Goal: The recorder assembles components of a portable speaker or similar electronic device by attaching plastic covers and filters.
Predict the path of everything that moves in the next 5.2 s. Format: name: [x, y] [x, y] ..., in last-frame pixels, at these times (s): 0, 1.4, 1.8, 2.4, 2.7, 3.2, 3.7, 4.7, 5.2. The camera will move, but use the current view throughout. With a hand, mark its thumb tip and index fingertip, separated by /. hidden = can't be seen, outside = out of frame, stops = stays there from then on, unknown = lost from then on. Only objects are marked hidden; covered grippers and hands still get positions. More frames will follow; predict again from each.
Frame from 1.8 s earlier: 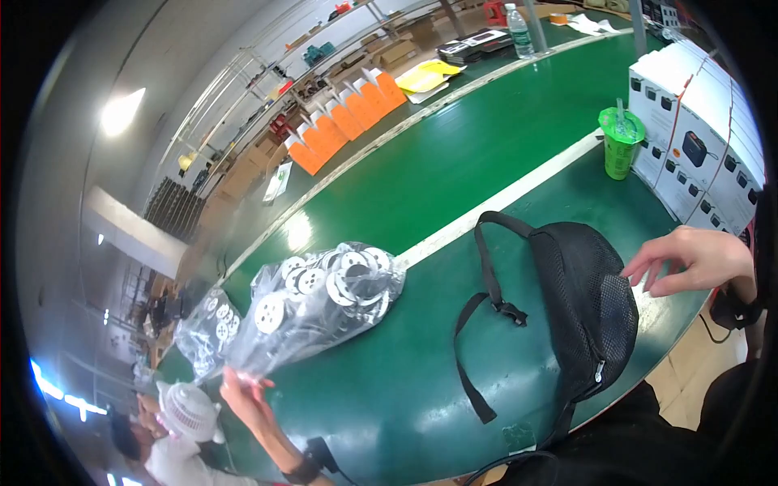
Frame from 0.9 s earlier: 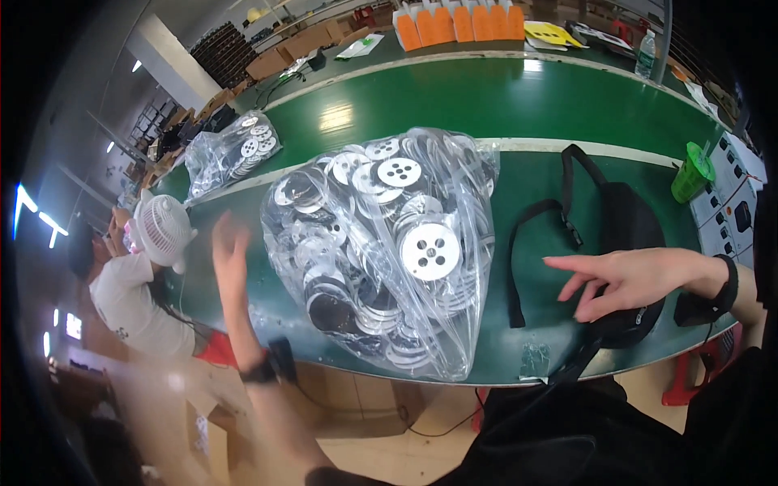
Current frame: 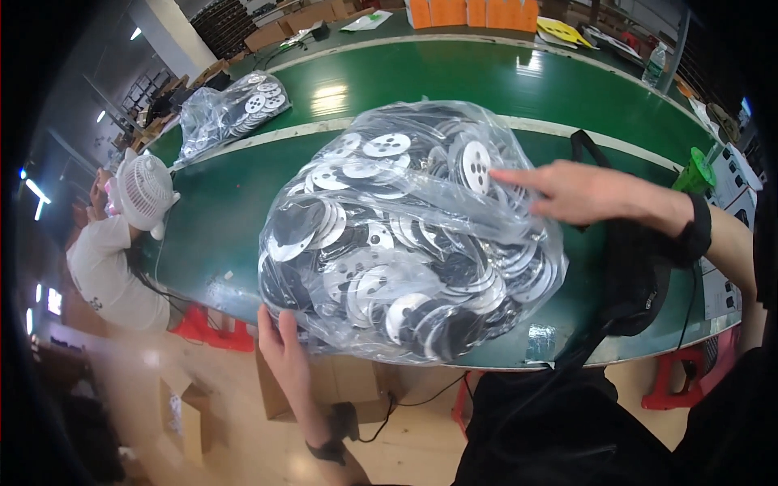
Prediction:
clear plastic bag of black-and-white discs: [411, 237] [391, 244] [435, 170] [466, 105] [421, 192] [344, 232] [345, 228] [367, 68] [349, 74]
left hand: [277, 310]/[276, 295] [349, 354]/[340, 357] [205, 276]/[206, 284] [197, 169]/[202, 200] [249, 301]/[252, 313] [224, 250]/[210, 248] [335, 319]/[259, 273] [133, 99]/[141, 93] [105, 99]/[111, 91]

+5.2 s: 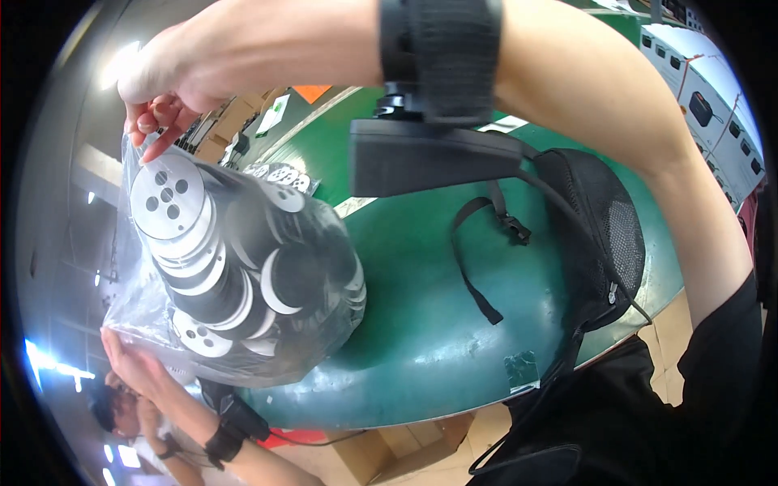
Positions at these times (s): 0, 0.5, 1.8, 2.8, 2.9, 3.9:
clear plastic bag of black-and-white discs: [243, 267] [305, 240] [301, 300] [344, 340] [337, 346] [278, 303]
left hand: [109, 328]/[108, 317] [235, 336]/[240, 325] [139, 288]/[140, 270] [321, 426]/[315, 416] [318, 426]/[317, 419] [138, 248]/[146, 252]
right hand: [211, 18]/[174, 26] [252, 83]/[261, 83] [360, 238]/[300, 210] [335, 385]/[234, 330] [322, 443]/[217, 393] [352, 115]/[374, 150]

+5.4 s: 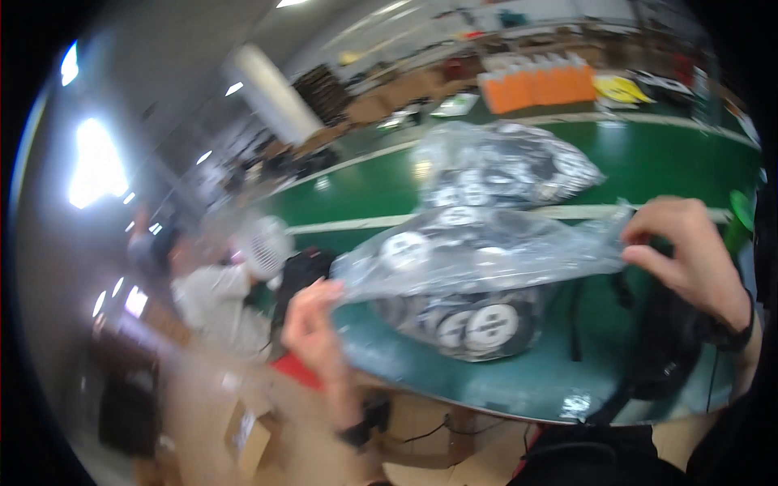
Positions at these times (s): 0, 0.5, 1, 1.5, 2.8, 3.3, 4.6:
clear plastic bag of black-and-white discs: [468, 279] [436, 296] [445, 289] [435, 283] [472, 284] [504, 268] hidden
left hand: [316, 292]/[331, 295] [549, 257]/[518, 236] [511, 343]/[499, 347] [502, 275]/[494, 279] [487, 351]/[468, 333] [260, 187]/[282, 161] [646, 234]/[633, 202]
right hand: [628, 257]/[631, 239] [525, 276]/[543, 256] [527, 329]/[530, 298] [540, 284]/[535, 265] [584, 309]/[582, 269] [566, 153]/[567, 159] [523, 233]/[525, 222]

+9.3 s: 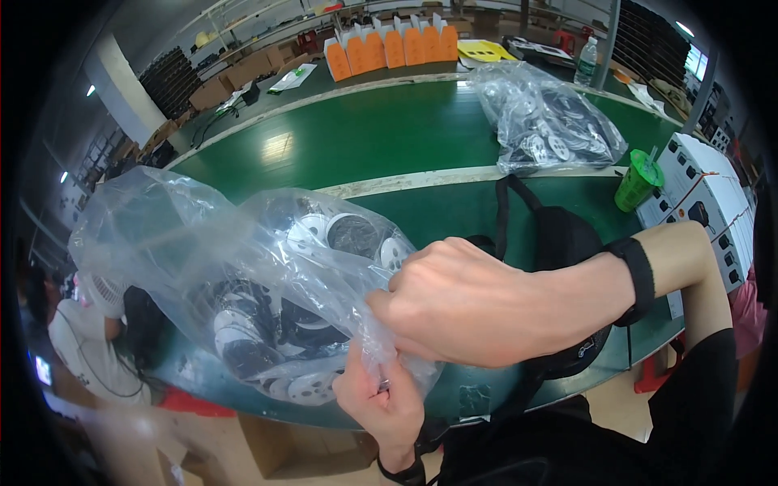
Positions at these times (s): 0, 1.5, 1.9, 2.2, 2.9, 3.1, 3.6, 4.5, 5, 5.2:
clear plastic bag of black-and-white discs: [298, 298] [180, 318] [175, 305] [147, 301] [157, 316] [160, 312] [157, 305] [173, 288] [198, 270] [243, 245]
left hand: [396, 352]/[383, 332] [257, 385]/[283, 395] [284, 404]/[213, 394] [220, 395]/[140, 408] [246, 357]/[246, 372] [244, 374]/[244, 390] [233, 348]/[233, 356] [231, 351]/[213, 367] [251, 373]/[253, 364] [250, 361]/[256, 363]
right hand: [417, 314]/[419, 299] [265, 376]/[279, 350] [240, 388]/[229, 370] [211, 387]/[198, 373] [241, 345]/[216, 336] [256, 360]/[236, 351] [230, 354]/[228, 337] [232, 351]/[233, 329] [237, 370]/[239, 343] [253, 371]/[261, 345]

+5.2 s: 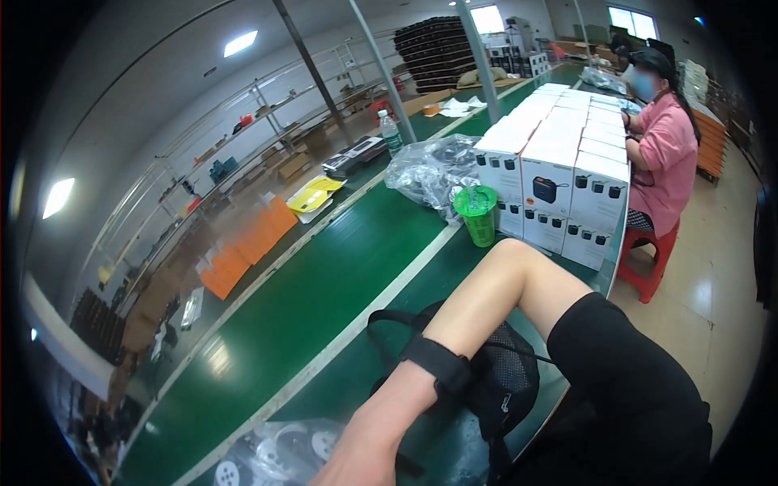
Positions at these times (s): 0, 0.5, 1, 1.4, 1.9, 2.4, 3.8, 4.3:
clear plastic bag of black-and-white discs: [280, 459] [288, 448] outside outside outside outside outside outside
right hand: outside outside [410, 463]/[399, 443] [316, 440]/[305, 433] [268, 483]/[270, 455] outside/[279, 467] outside outside

